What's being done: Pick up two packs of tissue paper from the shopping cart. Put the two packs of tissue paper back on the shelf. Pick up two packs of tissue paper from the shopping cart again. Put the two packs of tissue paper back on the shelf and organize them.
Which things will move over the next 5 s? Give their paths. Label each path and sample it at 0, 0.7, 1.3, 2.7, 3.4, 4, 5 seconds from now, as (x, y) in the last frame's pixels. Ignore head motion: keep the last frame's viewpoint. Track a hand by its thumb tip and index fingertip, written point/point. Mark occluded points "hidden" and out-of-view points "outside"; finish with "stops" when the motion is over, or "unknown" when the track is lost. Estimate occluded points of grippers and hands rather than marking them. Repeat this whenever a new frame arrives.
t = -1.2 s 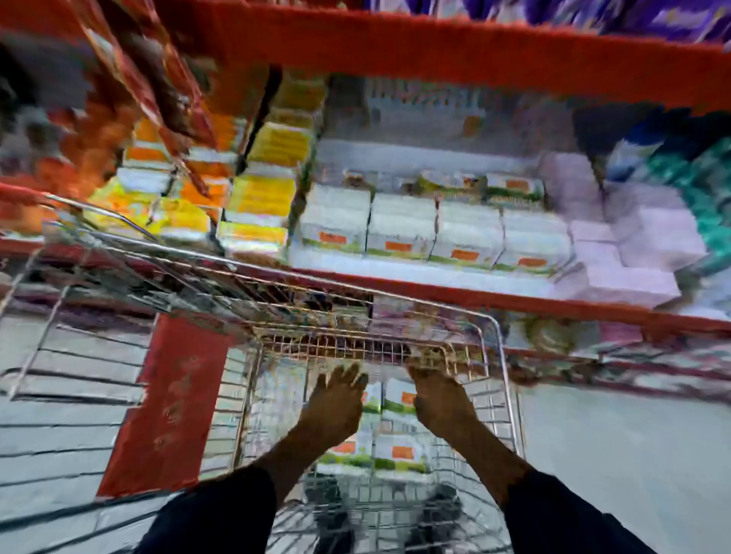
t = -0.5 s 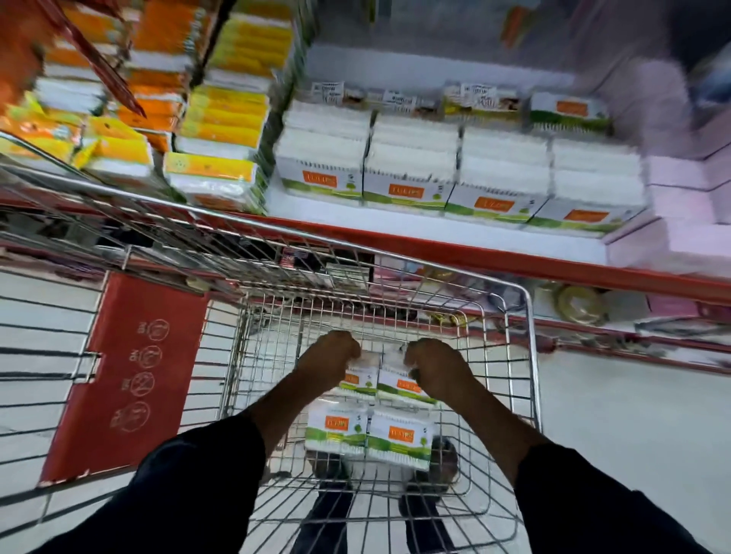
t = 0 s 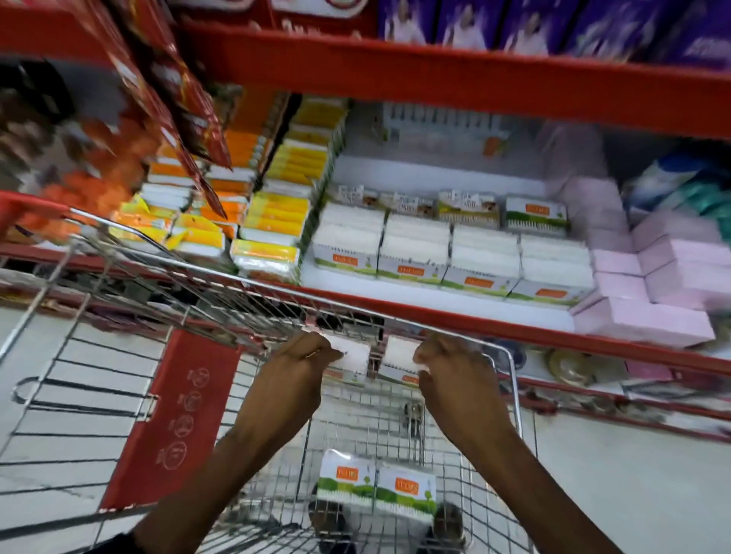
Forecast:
white and green tissue pack: (343, 360) (345, 256) (348, 270) (338, 270) stops
white and green tissue pack: (404, 361) (404, 264) (399, 276) (408, 280) stops
white and green tissue pack: (346, 479) (346, 479) (346, 479) (351, 486) (404, 359) (532, 279) (511, 289)
white and green tissue pack: (405, 491) (405, 491) (405, 491) (401, 498) (482, 343) (587, 288) (560, 298)
left hand: (305, 377)/(336, 356) (320, 269)/(338, 252) (317, 285)/(346, 264) (329, 472)/(345, 465) (373, 383)/(394, 362) (490, 296)/(518, 279) (486, 299)/(511, 285)
right hand: (435, 390)/(418, 368) (432, 288)/(416, 266) (422, 292)/(408, 276) (406, 481)/(405, 463) (513, 387)/(499, 354) (600, 322)/(589, 297) (586, 336)/(567, 302)

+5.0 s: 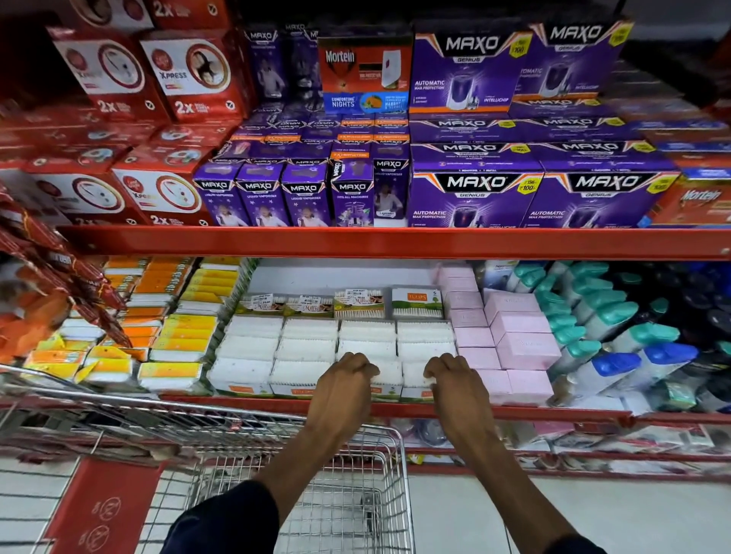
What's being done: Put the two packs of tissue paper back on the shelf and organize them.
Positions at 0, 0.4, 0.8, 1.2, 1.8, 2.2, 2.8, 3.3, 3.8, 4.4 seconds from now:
left hand: (357, 391)/(377, 374) (356, 397)/(374, 379) (353, 394)/(374, 375) (347, 396)/(372, 374) (338, 404)/(349, 372) (245, 407)/(255, 379) (239, 408)/(252, 379) (257, 423)/(242, 376) (262, 424)/(245, 376) (375, 430)/(365, 382)
right hand: (449, 410)/(429, 382) (440, 403)/(425, 376) (426, 392)/(417, 377) (427, 394)/(415, 379) (396, 390)/(392, 369) (310, 398)/(287, 371) (307, 399)/(286, 373) (270, 415)/(285, 373) (274, 414)/(288, 372) (400, 414)/(415, 376)

